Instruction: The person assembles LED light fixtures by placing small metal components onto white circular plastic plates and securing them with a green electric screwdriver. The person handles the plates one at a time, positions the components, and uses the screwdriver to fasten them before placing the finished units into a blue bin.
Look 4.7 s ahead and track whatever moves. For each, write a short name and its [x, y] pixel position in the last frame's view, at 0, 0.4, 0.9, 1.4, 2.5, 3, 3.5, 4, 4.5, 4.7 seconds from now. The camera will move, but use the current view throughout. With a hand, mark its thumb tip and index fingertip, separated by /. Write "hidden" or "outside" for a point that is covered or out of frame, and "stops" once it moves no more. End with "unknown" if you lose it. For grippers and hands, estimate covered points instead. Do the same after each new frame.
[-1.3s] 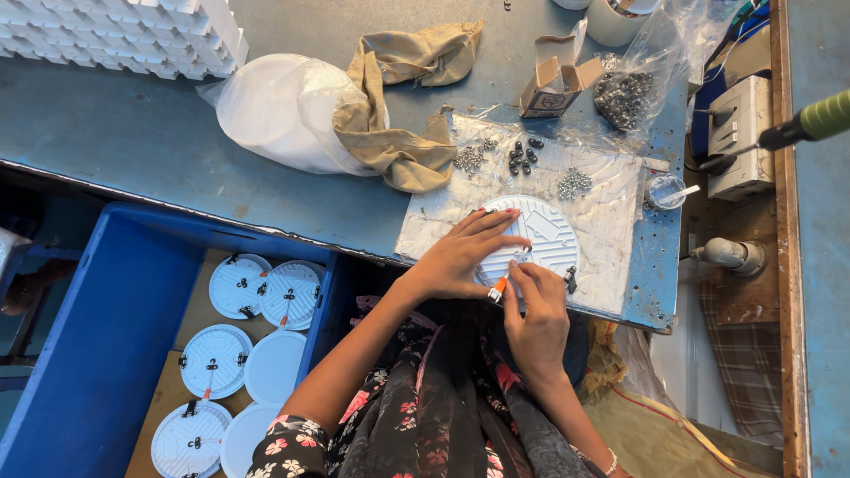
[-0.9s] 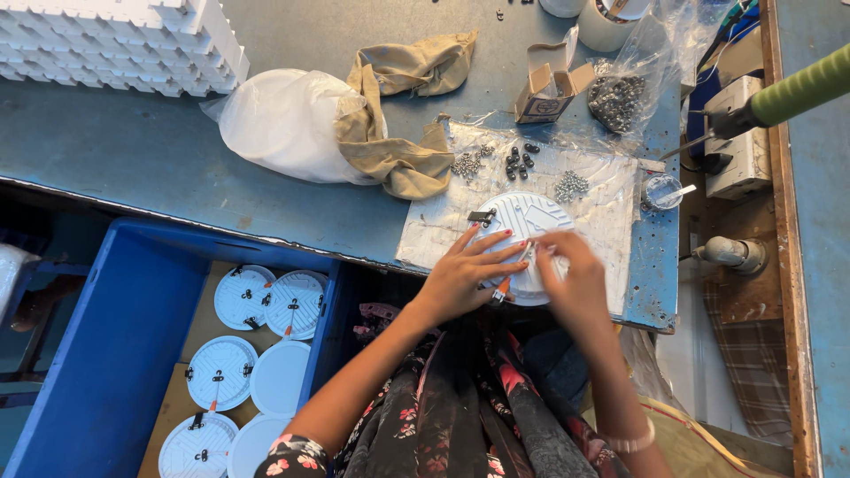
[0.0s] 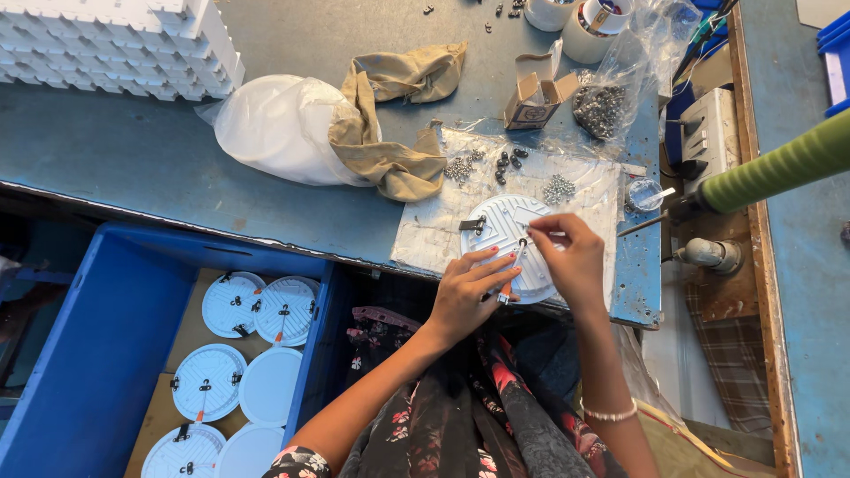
left hand: [506, 292]/[518, 271] [517, 301]/[522, 275] [510, 305]/[523, 283] [519, 307]/[522, 271] [513, 303]/[513, 290] [512, 301]/[516, 283] [496, 280]/[510, 267] [509, 258]/[512, 253] [513, 260]/[513, 254] [515, 260]/[520, 250]
right hand: [533, 232]/[537, 224] [531, 250]/[533, 241] [538, 260]/[543, 250] [534, 257]/[539, 252] [539, 253]/[541, 242] [532, 260]/[530, 249] [530, 263]/[526, 253] [534, 265]/[525, 256] stops

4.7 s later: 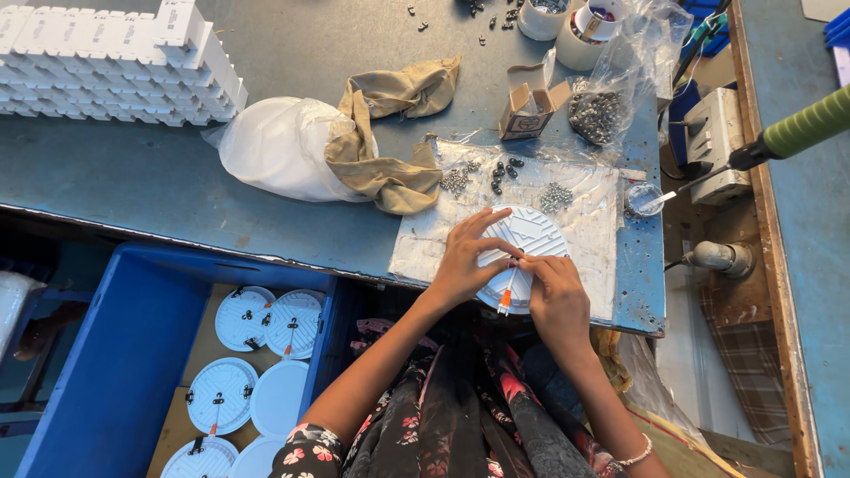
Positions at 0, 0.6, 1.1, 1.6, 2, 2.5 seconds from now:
green electric screwdriver: [815, 121] [792, 128] [717, 181] [665, 198] [638, 221] [663, 210]
right hand: [534, 276]/[523, 264] [813, 133]/[794, 95] [771, 197]/[661, 171] [715, 227]/[641, 186] [677, 253]/[614, 204] [700, 229]/[623, 191]

